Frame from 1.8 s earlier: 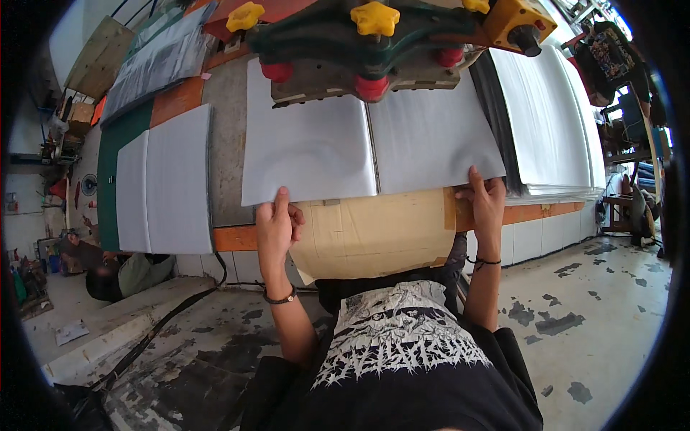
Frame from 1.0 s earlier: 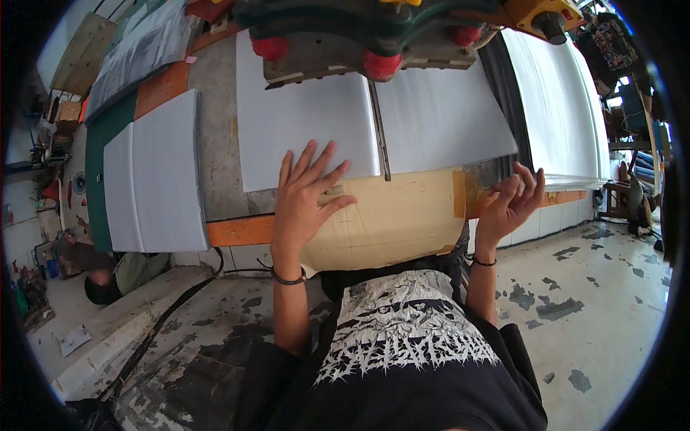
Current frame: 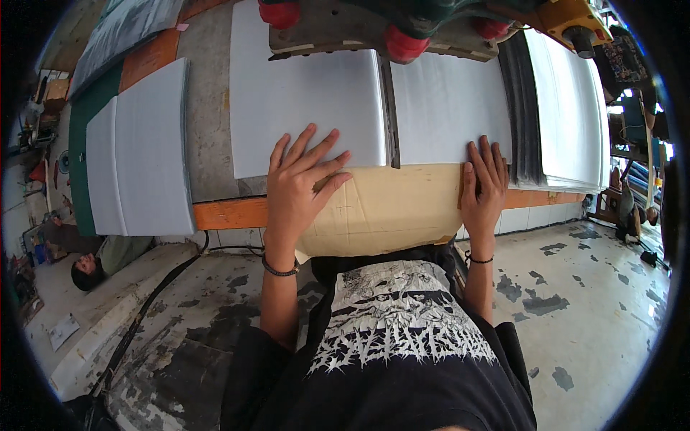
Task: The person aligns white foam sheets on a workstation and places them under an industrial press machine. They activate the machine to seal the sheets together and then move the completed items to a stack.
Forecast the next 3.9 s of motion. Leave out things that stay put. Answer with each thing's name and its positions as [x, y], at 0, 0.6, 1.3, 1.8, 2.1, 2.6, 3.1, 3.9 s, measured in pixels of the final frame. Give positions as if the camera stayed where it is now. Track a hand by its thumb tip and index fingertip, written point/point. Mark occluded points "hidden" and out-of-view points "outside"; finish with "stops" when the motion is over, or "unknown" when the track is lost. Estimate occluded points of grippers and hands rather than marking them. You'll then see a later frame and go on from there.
left hand: [347, 177]/[347, 156] [347, 174]/[344, 153] [347, 176]/[342, 152] [349, 177]/[342, 155] [305, 171]/[278, 138] [292, 176]/[246, 136] [267, 156]/[243, 140] [270, 160]/[243, 142]

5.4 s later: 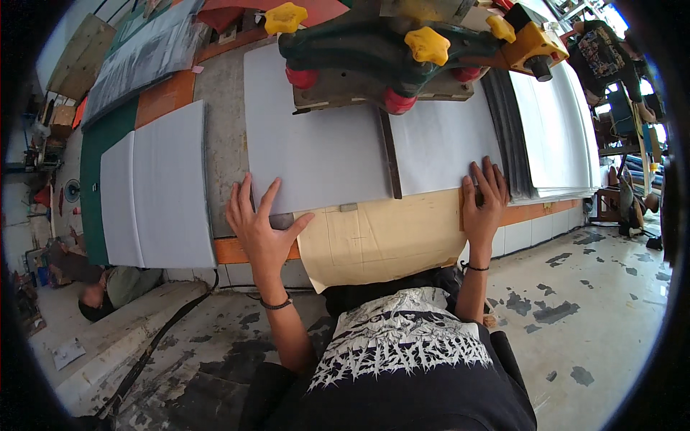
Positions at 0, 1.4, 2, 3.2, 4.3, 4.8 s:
left hand: [307, 214]/[276, 183] [380, 197]/[378, 182] [379, 198]/[377, 181] [379, 194]/[375, 174] [380, 195]/[369, 174] [377, 199]/[369, 176]
right hand: [468, 179]/[473, 165] [456, 183]/[463, 164] [440, 184]/[445, 166] [465, 163]/[478, 146] [494, 145]/[499, 142] [494, 156]/[501, 157]

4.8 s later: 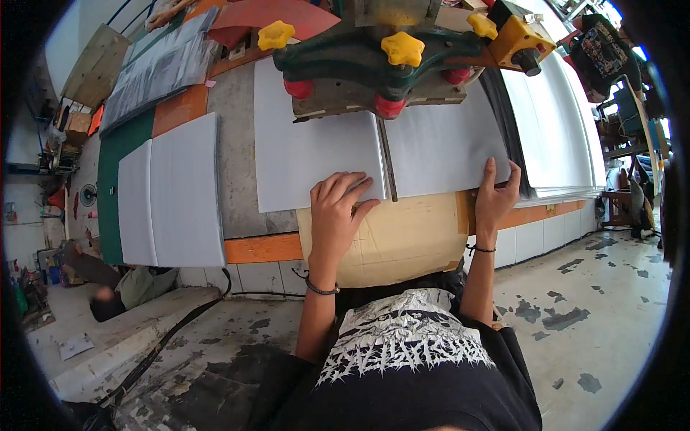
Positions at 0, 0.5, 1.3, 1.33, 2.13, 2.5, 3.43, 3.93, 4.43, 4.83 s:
left hand: [377, 204]/[369, 182] [367, 217]/[360, 190] [360, 215]/[346, 191] [360, 215]/[346, 191] [359, 218]/[344, 190] [357, 216]/[344, 189] stops

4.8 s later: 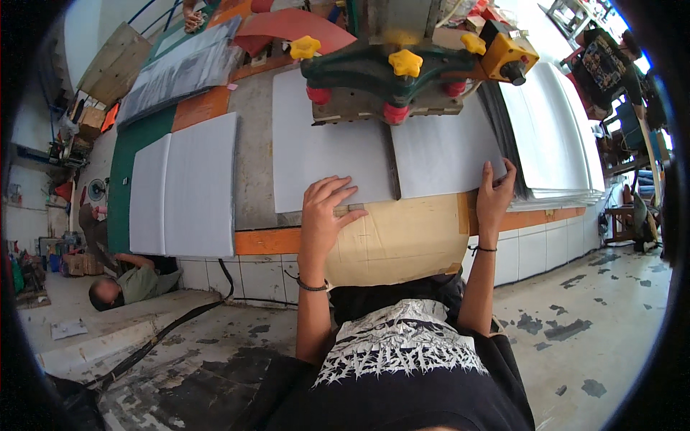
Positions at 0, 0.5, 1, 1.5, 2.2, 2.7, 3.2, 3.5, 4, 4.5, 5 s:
left hand: [364, 212]/[353, 190] [348, 211]/[344, 203] [293, 194]/[280, 184] [288, 194]/[276, 183] [283, 193]/[277, 182] [285, 195]/[278, 186] [286, 196]/[278, 186] [286, 196]/[279, 187] [463, 424]/[464, 407] outside/[477, 421] [445, 415]/[475, 395]
right hand: [488, 165]/[501, 162] [482, 177]/[496, 169] stops

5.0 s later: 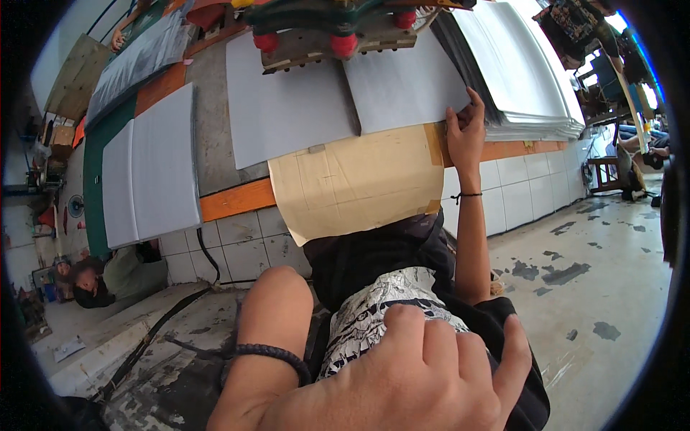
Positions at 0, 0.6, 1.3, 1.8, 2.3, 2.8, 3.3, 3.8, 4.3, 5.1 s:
white folded plastic-foam sheet set: [346, 75] [346, 75] [346, 75] [341, 70] [343, 72] [376, 104] [506, 108] [567, 76] [540, 58] [541, 56]
left hand: [447, 365]/[482, 333] [491, 382]/[524, 359] [274, 159]/[224, 140] [283, 167]/[244, 139] [273, 145]/[257, 125] [320, 229]/[306, 215] [454, 231]/[476, 216] [559, 153]/[556, 147] [513, 109]/[510, 107] [309, 141]/[308, 128]
right hand: [450, 109]/[467, 90] [449, 109]/[467, 91] [447, 111]/[459, 102] [430, 102]/[439, 109] [411, 105]/[405, 116] [465, 146]/[461, 140] [587, 140]/[581, 136] [596, 136]/[588, 130] [582, 116]/[582, 127] [365, 73]/[357, 73]

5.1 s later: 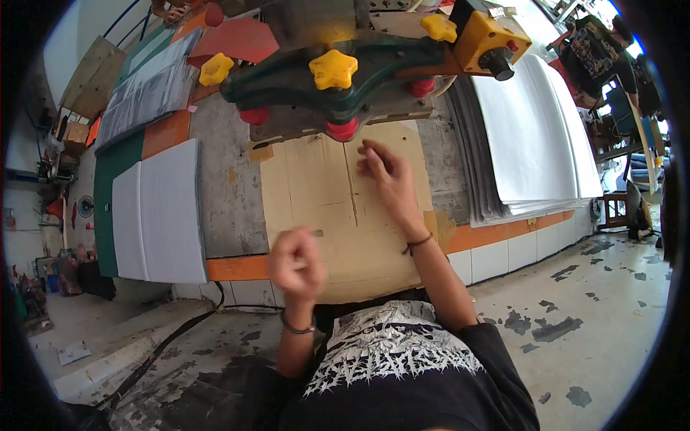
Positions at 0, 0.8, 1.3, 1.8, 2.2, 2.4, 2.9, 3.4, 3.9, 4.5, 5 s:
white folded plastic-foam sheet set: [141, 219] [141, 219] [141, 219] [140, 219] [141, 220] [144, 221] [140, 224] [118, 224] [197, 235] [220, 238] [231, 235]
left hand: [306, 241]/[305, 229] [182, 277]/[170, 280] [164, 266]/[166, 281] [209, 239]/[181, 236] [170, 242]/[175, 246] [158, 246]/[163, 249] [179, 247]/[176, 243] [121, 278]/[114, 264] [285, 259]/[283, 243] [221, 295]/[238, 308] [212, 311]/[204, 292]
right hand: [370, 151]/[362, 145] [357, 128]/[349, 130] [361, 130]/[355, 134] [371, 132]/[364, 138] [438, 191]/[436, 184] [438, 180]/[435, 175] [437, 180]/[434, 174] [438, 212]/[434, 207] [297, 260]/[296, 237] [320, 255]/[317, 229] [346, 263]/[340, 244]

